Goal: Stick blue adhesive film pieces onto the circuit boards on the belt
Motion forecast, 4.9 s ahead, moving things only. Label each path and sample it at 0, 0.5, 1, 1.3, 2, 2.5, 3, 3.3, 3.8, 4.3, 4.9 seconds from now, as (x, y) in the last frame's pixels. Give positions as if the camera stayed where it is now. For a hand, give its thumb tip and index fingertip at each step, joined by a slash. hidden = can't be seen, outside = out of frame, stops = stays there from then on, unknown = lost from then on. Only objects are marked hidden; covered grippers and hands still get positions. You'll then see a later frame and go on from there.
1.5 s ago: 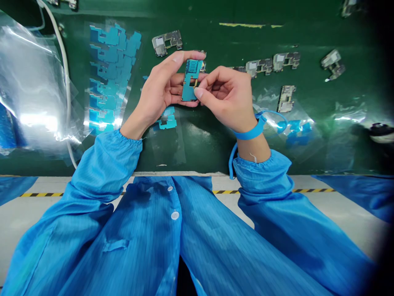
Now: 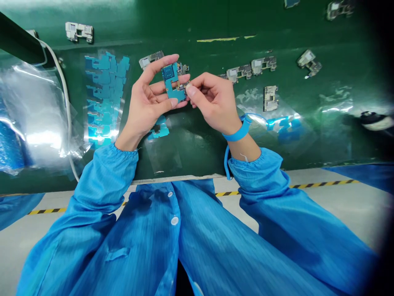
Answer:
circuit board with blue film: (175, 83) (174, 85) (172, 90) (171, 91) outside stops
silver circuit board: (79, 32) (79, 32) (79, 32) (79, 32) (101, 25) outside (162, 75) (162, 66) (165, 60) (169, 71) (178, 85)
blue adhesive film piece: (160, 130) (160, 130) (160, 130) (160, 130) (160, 130) (160, 130) (156, 132) (166, 101) (183, 72) (190, 72) (178, 88)
left hand: (184, 102)/(174, 59) (180, 86)/(176, 63) (181, 85)/(180, 80) (181, 86)/(180, 75) (117, 37)/(103, 1) outside (164, 66)/(156, 60) (154, 59)/(159, 55) (184, 82)/(171, 62) (169, 68)/(171, 60) (169, 64)/(184, 67)
right hand: (185, 88)/(187, 96) (178, 97)/(185, 94) (174, 103)/(184, 105) (174, 102)/(184, 105) (157, 136)/(149, 117) (157, 126)/(159, 124) (159, 138)/(164, 138) (173, 99)/(178, 104) (190, 84)/(192, 86) (191, 80)/(195, 88) (183, 97)/(188, 101)

